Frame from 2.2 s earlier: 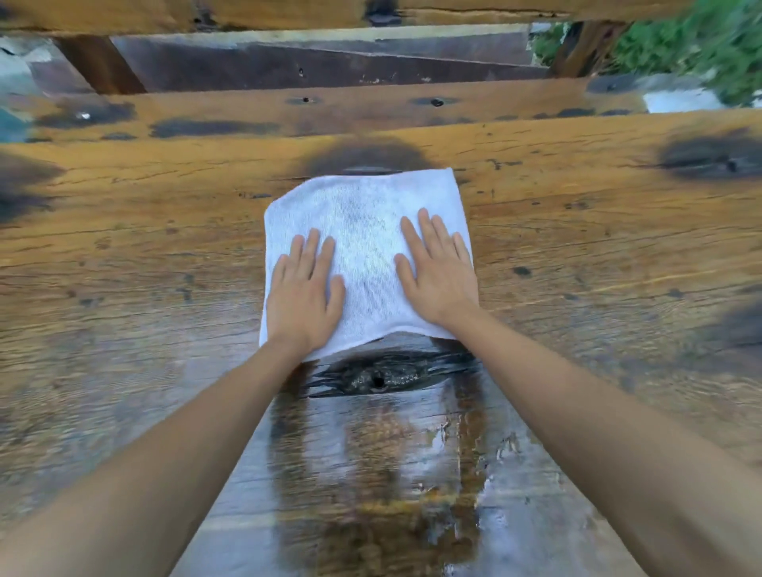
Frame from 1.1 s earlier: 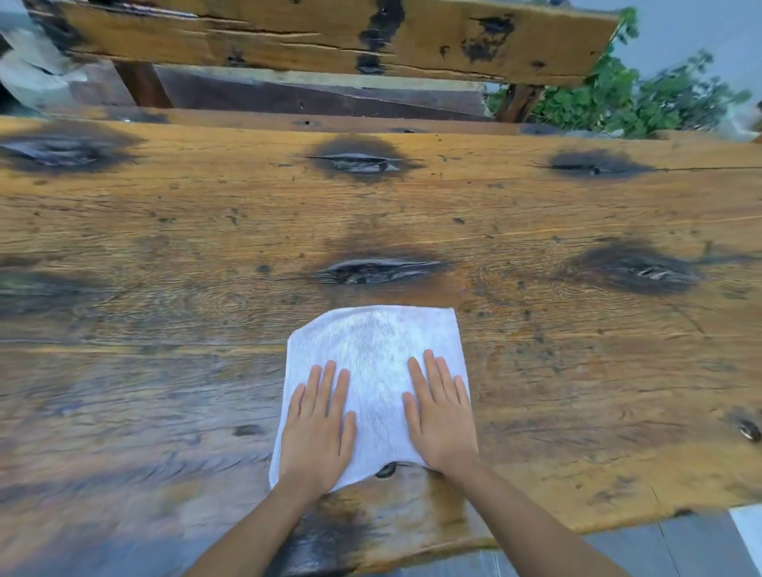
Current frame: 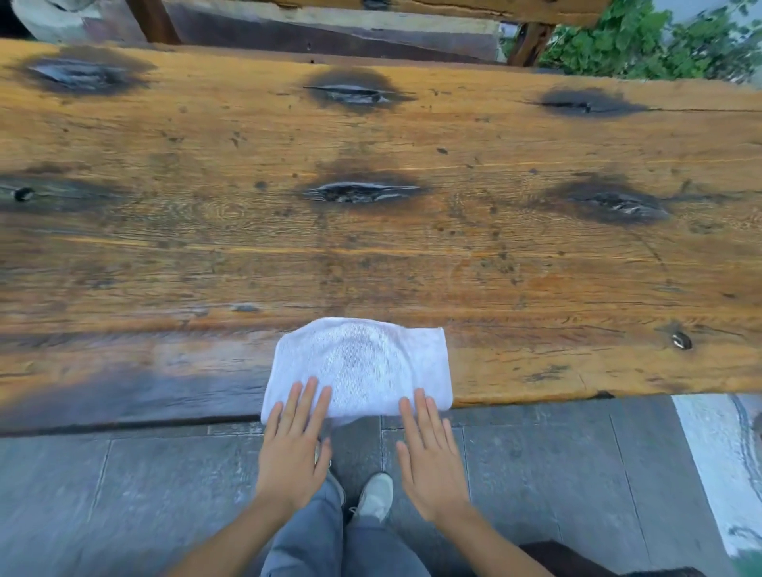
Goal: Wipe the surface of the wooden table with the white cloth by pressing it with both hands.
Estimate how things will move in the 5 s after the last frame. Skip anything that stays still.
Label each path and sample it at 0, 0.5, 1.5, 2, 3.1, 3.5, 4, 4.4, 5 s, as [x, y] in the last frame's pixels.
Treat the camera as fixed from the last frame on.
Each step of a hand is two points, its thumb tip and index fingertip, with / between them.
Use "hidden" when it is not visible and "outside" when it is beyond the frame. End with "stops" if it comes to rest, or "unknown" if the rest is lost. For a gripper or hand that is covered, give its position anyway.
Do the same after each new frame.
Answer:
white cloth: [360, 375] [361, 373] [389, 339] [407, 292] [438, 131] [437, 114] [438, 98] [443, 99] [452, 141]
left hand: [325, 440]/[324, 391] [341, 394]/[337, 353] [372, 307]/[359, 278] [391, 263]/[377, 235] [427, 96]/[405, 75] [431, 70]/[405, 63] [429, 95]/[423, 92] [445, 115]/[438, 96] [456, 170]/[446, 142]
right hand: [406, 440]/[409, 400] [405, 380]/[410, 348] [433, 308]/[459, 295] [449, 261]/[473, 247] [461, 92]/[477, 76] [460, 68]/[467, 71] [459, 89]/[456, 81] [455, 111]/[458, 92] [467, 157]/[469, 138]

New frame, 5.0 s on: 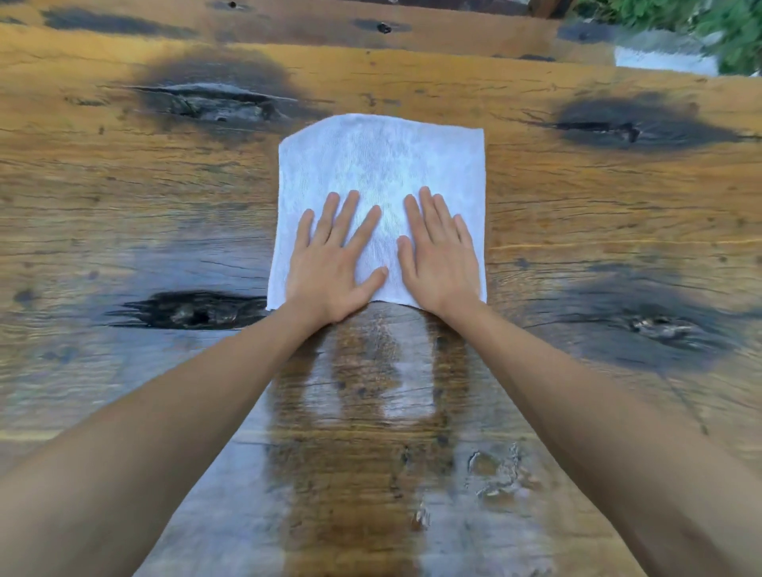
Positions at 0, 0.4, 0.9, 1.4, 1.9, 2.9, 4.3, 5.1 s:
white cloth: [381, 208] [386, 294] [387, 424] outside outside outside [448, 335] [472, 164]
left hand: [383, 265]/[373, 208] [383, 357]/[371, 295] [386, 490]/[375, 420] outside outside outside/[334, 576] [442, 282]/[395, 231] [464, 116]/[426, 75]
right hand: [407, 237]/[416, 198] [411, 324]/[421, 282] [420, 453]/[430, 405] outside/[444, 562] outside outside [471, 284]/[514, 239] [502, 103]/[523, 76]

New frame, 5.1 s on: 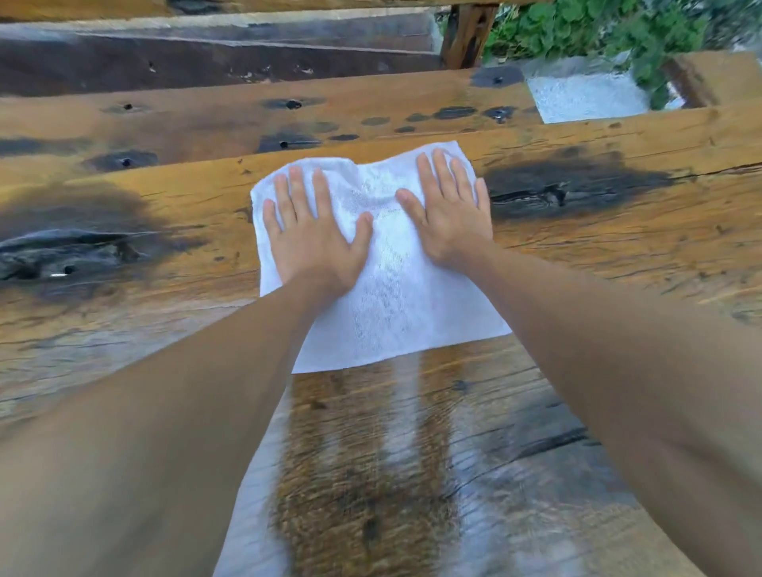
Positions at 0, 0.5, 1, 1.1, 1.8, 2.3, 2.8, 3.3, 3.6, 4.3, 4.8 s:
white cloth: [387, 262] [384, 209] [383, 218] [388, 224] [402, 310] [443, 492] outside outside outside outside outside
left hand: [363, 217]/[312, 175] [368, 169]/[321, 147] [365, 216]/[368, 187] [368, 236]/[374, 194] [398, 382]/[364, 317] outside/[404, 509] outside outside outside outside outside/[517, 566]
right hand: [404, 194]/[425, 157] [403, 145]/[414, 126] [420, 177]/[405, 186] [410, 199]/[408, 175] [435, 328]/[434, 280] [485, 518]/[485, 453] outside outside outside outside outside/[688, 557]

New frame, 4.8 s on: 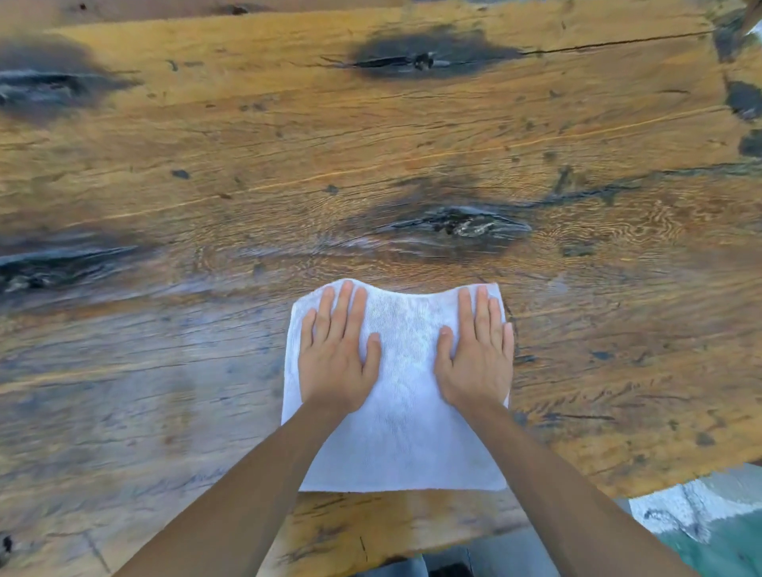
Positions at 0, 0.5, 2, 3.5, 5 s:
white cloth: [402, 387] [414, 314] [424, 81] [454, 161] [569, 464]
left hand: [369, 334]/[355, 291] [386, 263]/[370, 224] [406, 25]/outside [449, 194]/[431, 150] [577, 555]/[546, 480]
right hand: [451, 328]/[473, 292] [464, 252]/[493, 223] [452, 7]/outside [466, 161]/[472, 126] [614, 516]/[604, 467]

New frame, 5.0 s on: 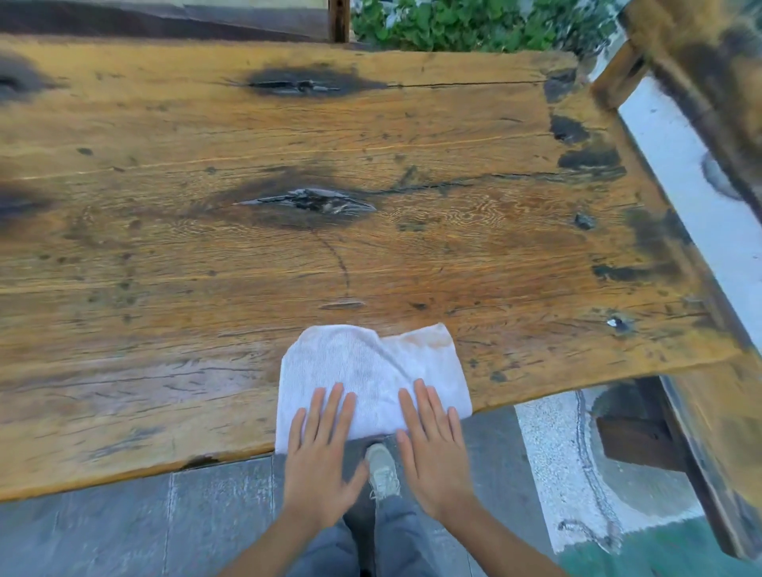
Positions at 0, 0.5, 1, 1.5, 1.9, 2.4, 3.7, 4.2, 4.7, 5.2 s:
white cloth: [373, 387] [381, 380] [395, 342] [397, 285] [401, 238] [401, 198] [397, 89] [392, 90] [397, 118] [413, 183]
left hand: [367, 461]/[351, 400] [359, 371]/[345, 335] [371, 320]/[359, 285] [376, 253]/[362, 222] [379, 212]/[363, 186] [388, 159]/[374, 132] [380, 46]/[377, 52] [385, 51]/[378, 65] [391, 91]/[382, 74] [408, 162]/[401, 143]
right hand: [404, 430]/[406, 392] [427, 358]/[434, 327] [430, 306]/[445, 278] [430, 239]/[445, 213] [424, 187]/[437, 162] [422, 151]/[436, 126] [409, 50]/[407, 59] [400, 50]/[396, 42] [405, 93]/[405, 75] [420, 162]/[418, 143]

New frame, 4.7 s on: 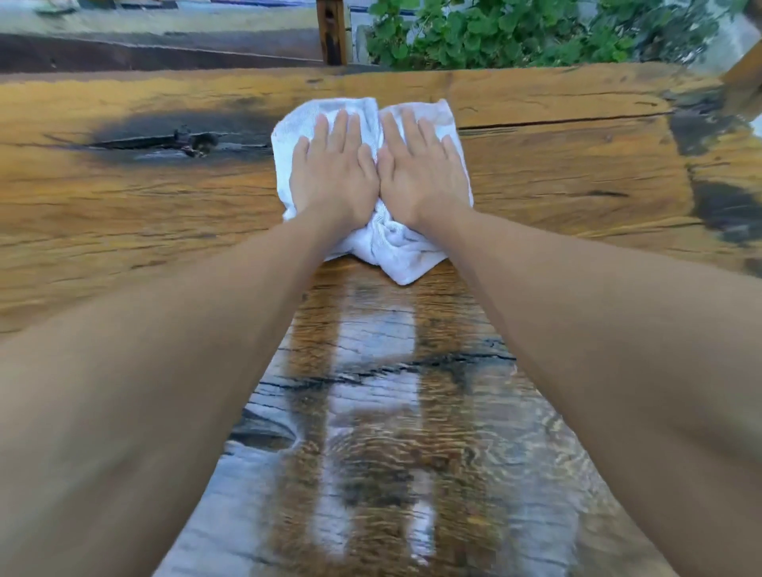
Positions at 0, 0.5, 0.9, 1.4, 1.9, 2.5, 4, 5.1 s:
white cloth: [376, 190] [395, 336] [431, 547] outside outside outside [593, 410] [538, 146]
left hand: [359, 146]/[347, 113] [379, 304]/[371, 255] [409, 511]/[391, 429] outside outside outside [570, 329]/[545, 277] [534, 71]/[505, 65]
right hand: [389, 147]/[391, 112] [408, 303]/[407, 254] [447, 507]/[445, 430] outside outside outside [624, 334]/[656, 284] [566, 70]/[571, 55]

